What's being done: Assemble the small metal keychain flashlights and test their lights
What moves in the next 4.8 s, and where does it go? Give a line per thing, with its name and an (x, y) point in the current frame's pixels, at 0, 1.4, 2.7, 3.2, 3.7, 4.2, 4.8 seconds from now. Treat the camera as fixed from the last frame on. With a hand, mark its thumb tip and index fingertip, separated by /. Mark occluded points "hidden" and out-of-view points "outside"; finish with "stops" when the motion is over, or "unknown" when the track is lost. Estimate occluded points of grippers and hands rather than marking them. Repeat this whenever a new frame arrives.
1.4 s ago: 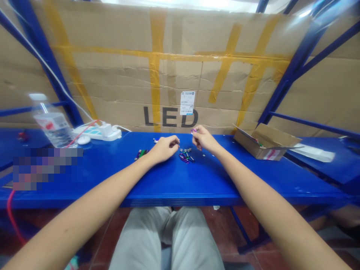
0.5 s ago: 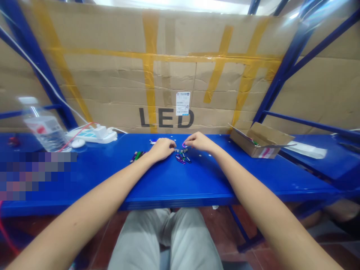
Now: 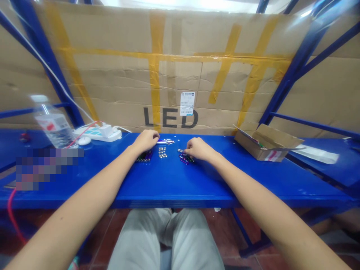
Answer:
left hand: (157, 138)/(160, 139) (156, 148)/(161, 149) (155, 149)/(160, 150) (155, 150)/(161, 151) (157, 153)/(161, 153) (157, 153)/(162, 154) (158, 158)/(158, 157)
right hand: (185, 151)/(188, 153) (188, 143)/(190, 148) (162, 160)/(164, 152) (163, 160)/(163, 153) (171, 156)/(165, 155) (171, 157)/(162, 159) (169, 160)/(161, 159)

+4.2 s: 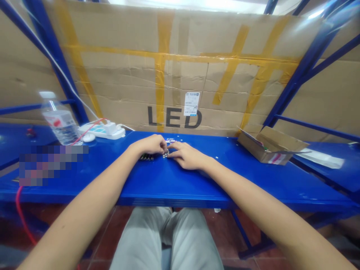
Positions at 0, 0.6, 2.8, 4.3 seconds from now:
silver flashlight body: (166, 143) hidden hidden (180, 142)
silver flashlight cap with clip: (173, 143) hidden hidden (185, 141)
left hand: (161, 153)/(165, 154) (161, 157)/(161, 156) (162, 141)/(164, 142) (181, 140)/(179, 147)
right hand: (174, 157)/(165, 158) (173, 159)/(164, 158) (194, 141)/(187, 137) (186, 141)/(187, 147)

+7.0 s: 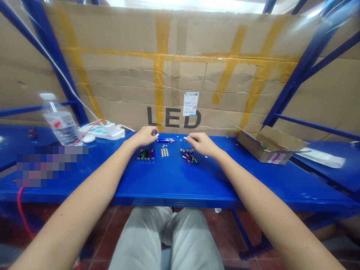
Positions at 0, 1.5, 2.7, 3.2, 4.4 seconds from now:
silver flashlight body: (155, 134) (137, 153) stops
silver flashlight cap with clip: (187, 138) (182, 141) (189, 141) (197, 151) hidden
left hand: (156, 137)/(158, 134) (184, 144)/(183, 141) (176, 142)/(179, 140) (176, 146)/(178, 147) (164, 143)/(169, 145)
right hand: (186, 139)/(190, 145) (180, 140)/(186, 147) (192, 144)/(190, 140) (201, 153)/(201, 152) (198, 150)/(197, 152)

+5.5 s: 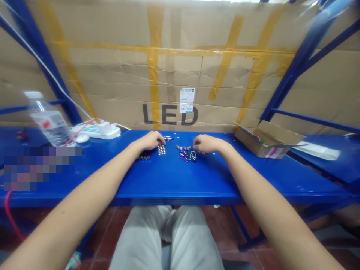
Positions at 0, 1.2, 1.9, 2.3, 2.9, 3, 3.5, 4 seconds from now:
purple flashlight body: (166, 138) (164, 137) (162, 140) (164, 130) (177, 140) (178, 140) (178, 141) (176, 138)
purple flashlight cap with clip: hidden hidden hidden (170, 130) (182, 139) (182, 140) (183, 138) (185, 135)
left hand: (158, 143)/(165, 146) (156, 139)/(163, 138) (159, 141)/(160, 140) (167, 131)/(170, 130) (179, 141)/(177, 144) (179, 142)/(177, 146) (182, 139)/(179, 145) (184, 140)/(181, 141)
right hand: (196, 149)/(197, 151) (196, 148)/(196, 151) (196, 147)/(194, 149) (186, 136)/(184, 132) (183, 139)/(185, 144) (183, 140)/(184, 145) (184, 136)/(180, 140) (185, 136)/(184, 141)

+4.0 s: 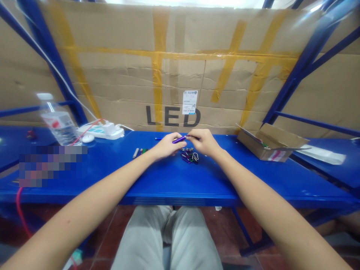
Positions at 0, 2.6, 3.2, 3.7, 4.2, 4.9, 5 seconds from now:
purple flashlight body: (179, 140) hidden hidden hidden hidden hidden (130, 149)
left hand: (187, 142)/(183, 142) (165, 143)/(168, 145) (163, 141)/(167, 143) (161, 141)/(165, 142) (158, 141)/(162, 143) (144, 139)/(144, 139) (136, 145)/(137, 144)

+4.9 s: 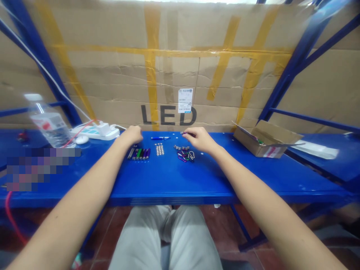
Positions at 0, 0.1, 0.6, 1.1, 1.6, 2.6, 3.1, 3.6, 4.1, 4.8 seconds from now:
left hand: (139, 139)/(140, 139) (132, 145)/(132, 144) (130, 150)/(129, 152) (134, 148)/(132, 148) (161, 142)/(161, 143) (164, 145)/(164, 145) (163, 144)/(163, 145) (164, 143)/(164, 144) (163, 142)/(162, 145) (163, 138)/(163, 140)

